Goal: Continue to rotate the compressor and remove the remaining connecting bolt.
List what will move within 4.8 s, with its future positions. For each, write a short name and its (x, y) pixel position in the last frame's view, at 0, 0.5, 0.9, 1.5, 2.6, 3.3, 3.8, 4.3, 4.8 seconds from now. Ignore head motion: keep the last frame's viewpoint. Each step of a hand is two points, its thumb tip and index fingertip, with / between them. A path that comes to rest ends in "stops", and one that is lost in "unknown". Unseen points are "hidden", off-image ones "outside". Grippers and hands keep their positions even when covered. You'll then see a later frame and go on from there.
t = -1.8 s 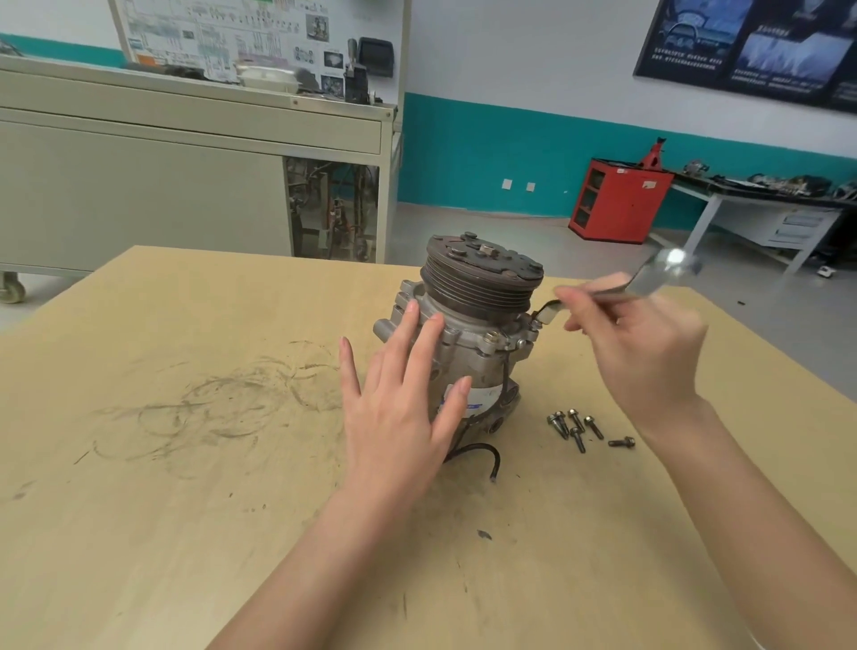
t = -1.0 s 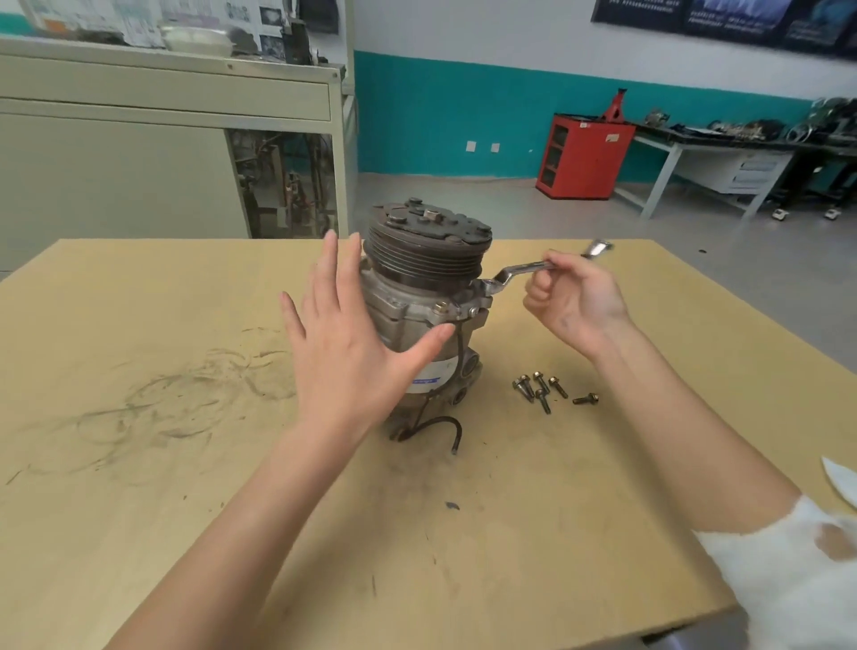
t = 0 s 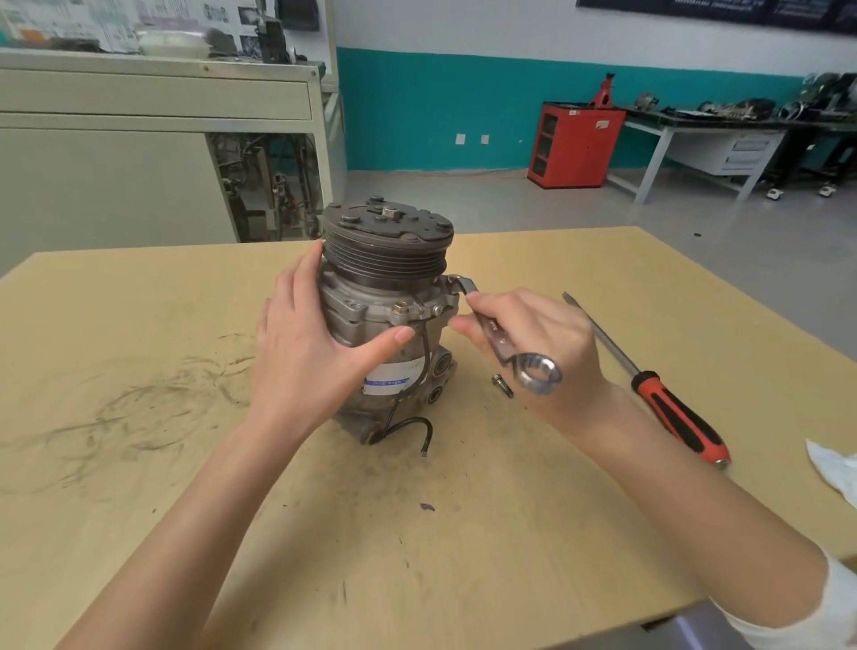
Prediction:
silver offset ring wrench: (493, 332) (540, 267) (460, 242) (505, 265) (547, 222) (560, 290) (562, 300) (480, 247) (461, 239)
right hand: (460, 304)/(478, 299) (529, 262)/(521, 261) (448, 233)/(426, 228) (479, 239)/(491, 283) (514, 200)/(508, 236) (543, 253)/(527, 281) (545, 272)/(531, 291) (476, 230)/(467, 235) (449, 219)/(436, 225)

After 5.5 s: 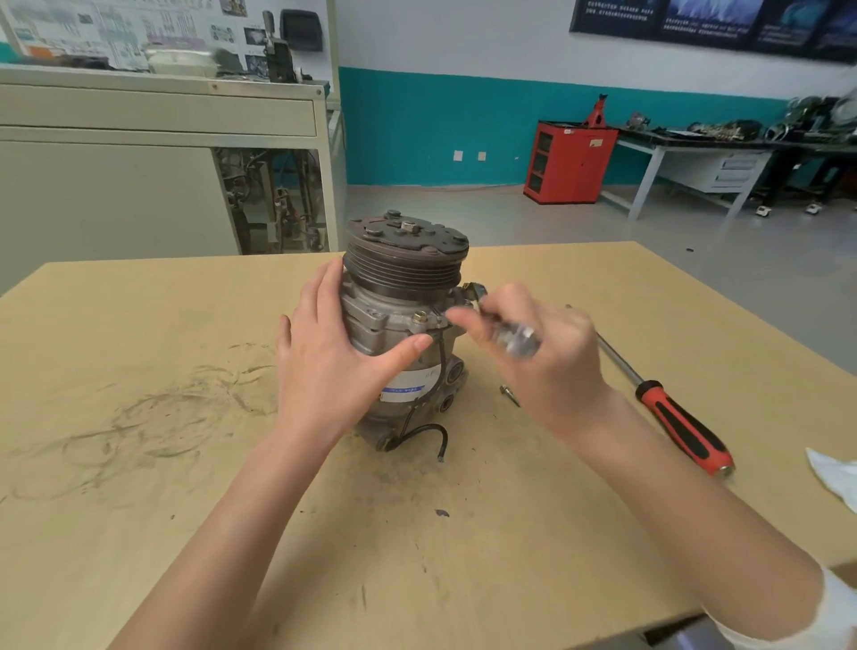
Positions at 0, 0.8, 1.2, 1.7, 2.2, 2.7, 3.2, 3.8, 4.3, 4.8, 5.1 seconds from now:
silver offset ring wrench: (495, 324) (514, 300) (577, 304) (493, 260) (464, 258) (555, 213) (463, 340) (495, 259) (496, 238) (511, 270) (481, 335)
right hand: (450, 304)/(488, 316) (467, 304)/(501, 303) (555, 300)/(562, 305) (488, 256)/(490, 254) (441, 247)/(437, 247) (542, 194)/(536, 218) (435, 331)/(470, 333) (490, 250)/(494, 254) (489, 222)/(477, 232) (477, 268)/(495, 279) (445, 328)/(478, 329)

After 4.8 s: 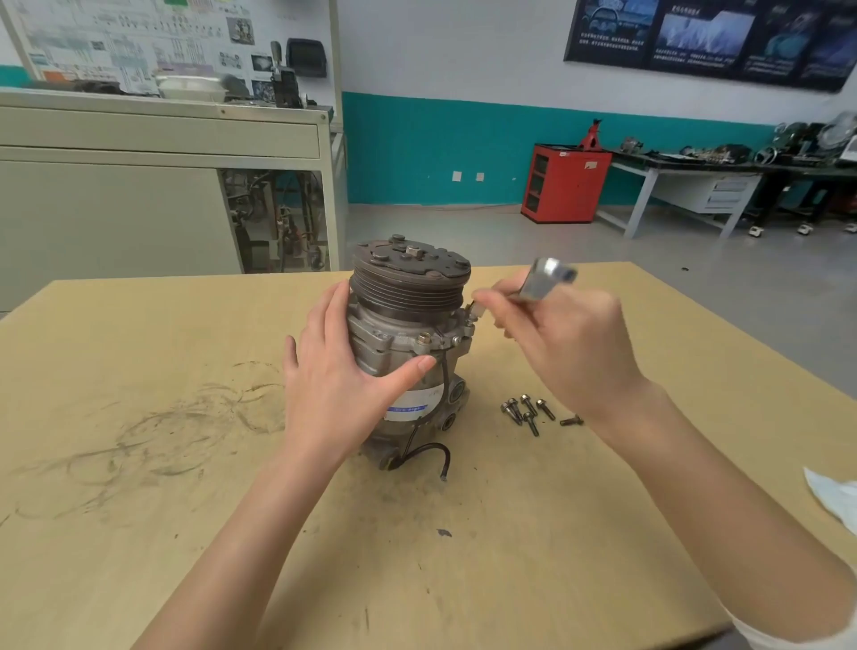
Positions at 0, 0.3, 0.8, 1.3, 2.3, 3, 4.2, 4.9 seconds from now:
silver offset ring wrench: (513, 295) (484, 357) (512, 280) (486, 268) (567, 329) (493, 287) (518, 345) (552, 301)
right hand: (481, 292)/(498, 303) (450, 350)/(482, 351) (515, 272)/(508, 277) (477, 253)/(469, 261) (545, 317)/(538, 330) (491, 276)/(486, 278) (492, 336)/(500, 327) (558, 300)/(546, 299)

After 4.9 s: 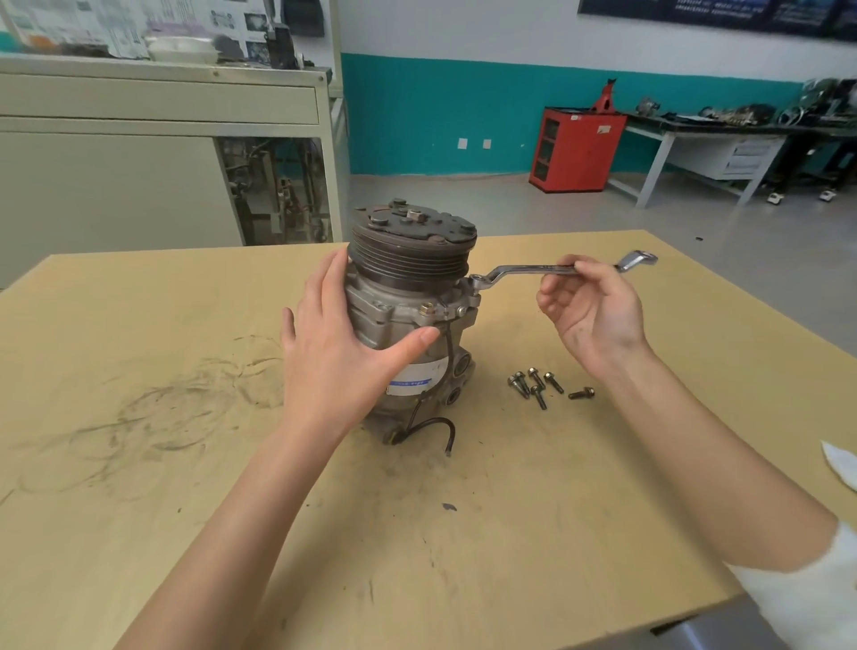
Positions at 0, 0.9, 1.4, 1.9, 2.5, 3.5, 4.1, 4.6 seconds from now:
silver offset ring wrench: (562, 269) (505, 219) (537, 278) (513, 274) (512, 270) (522, 265) (532, 285) (633, 218)
right hand: (569, 269)/(557, 267) (509, 194)/(502, 213) (474, 287)/(484, 271) (468, 279)/(477, 275) (461, 279)/(476, 284) (463, 275)/(481, 286) (472, 281)/(485, 294) (672, 134)/(596, 213)

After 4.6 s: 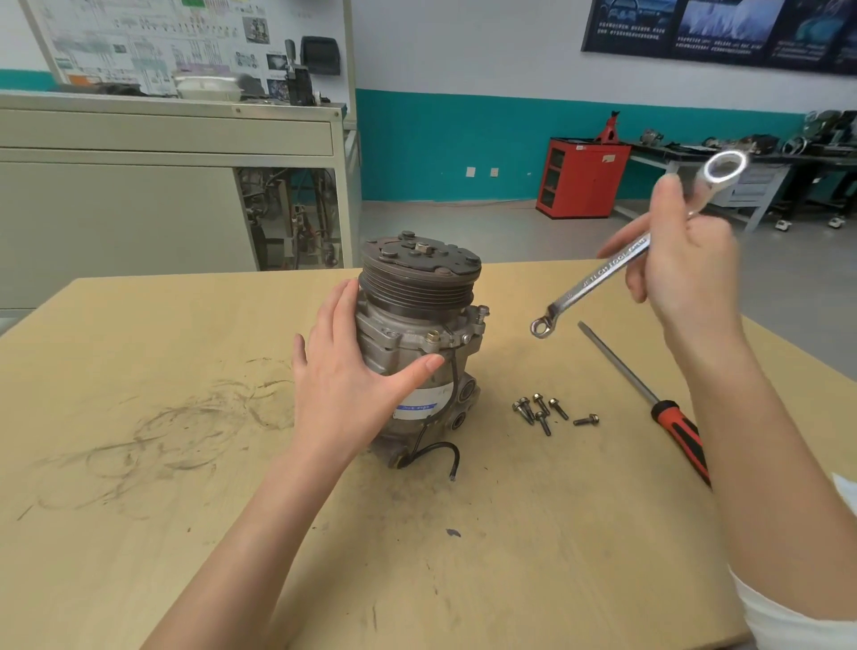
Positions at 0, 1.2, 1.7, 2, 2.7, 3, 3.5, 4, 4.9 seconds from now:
silver offset ring wrench: (629, 252) (559, 370) (519, 314) (489, 310) (599, 275) (533, 319) (536, 343) (522, 287) (524, 285)
left hand: (440, 352)/(357, 272) (442, 348)/(357, 271) (438, 350)/(355, 271) (438, 350)/(355, 271) (447, 346)/(356, 273) (437, 351)/(357, 271) (416, 363)/(346, 291) (415, 362)/(352, 291) (411, 363)/(354, 293)
right hand: (664, 177)/(595, 246) (541, 385)/(537, 362) (523, 313)/(510, 307) (476, 294)/(473, 295) (567, 277)/(545, 262) (517, 320)/(512, 310) (507, 336)/(507, 330) (528, 284)/(523, 283) (481, 298)/(486, 295)

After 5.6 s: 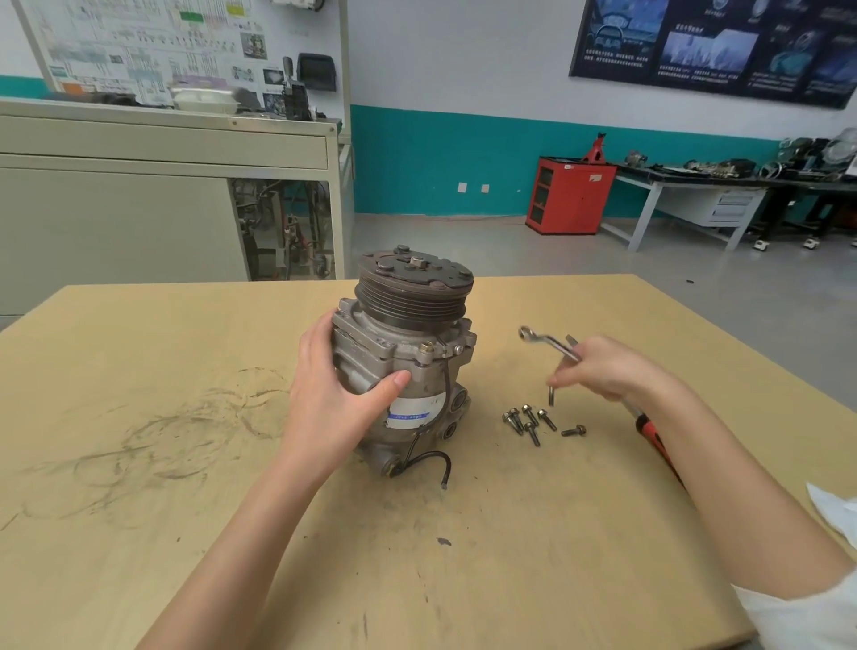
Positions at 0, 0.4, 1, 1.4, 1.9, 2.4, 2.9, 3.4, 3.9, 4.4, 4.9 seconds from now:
gray metal compressor with pulley: (407, 359) (408, 359) (407, 360) (397, 360) (394, 360) (396, 359) (396, 360) (395, 360) (396, 361) (396, 346) (395, 360)
silver offset ring wrench: (578, 358) (581, 354) (566, 325) (565, 327) (422, 332) (426, 354) (540, 322) (481, 301) (437, 239) (345, 347) (539, 371)
short metal connecting bolt: (552, 395) (539, 419) (539, 419) (539, 419) (539, 419) (539, 419) (539, 419) (539, 419) (539, 419) hidden hidden
left hand: (406, 373)/(351, 304) (404, 373)/(352, 306) (409, 372)/(352, 308) (419, 369)/(322, 321) (417, 370)/(328, 321) (411, 368)/(344, 319) (416, 370)/(327, 319) (415, 370)/(327, 318) (413, 369)/(324, 320) (391, 368)/(348, 327) (415, 372)/(324, 320)
right hand: (550, 384)/(557, 384) (558, 356)/(556, 374) (530, 321)/(506, 313) (519, 306)/(495, 313) (401, 317)/(436, 344) (410, 328)/(444, 364) (534, 307)/(498, 318) (478, 283)/(470, 294) (396, 256)/(451, 270) (370, 294)/(388, 343) (502, 337)/(478, 354)

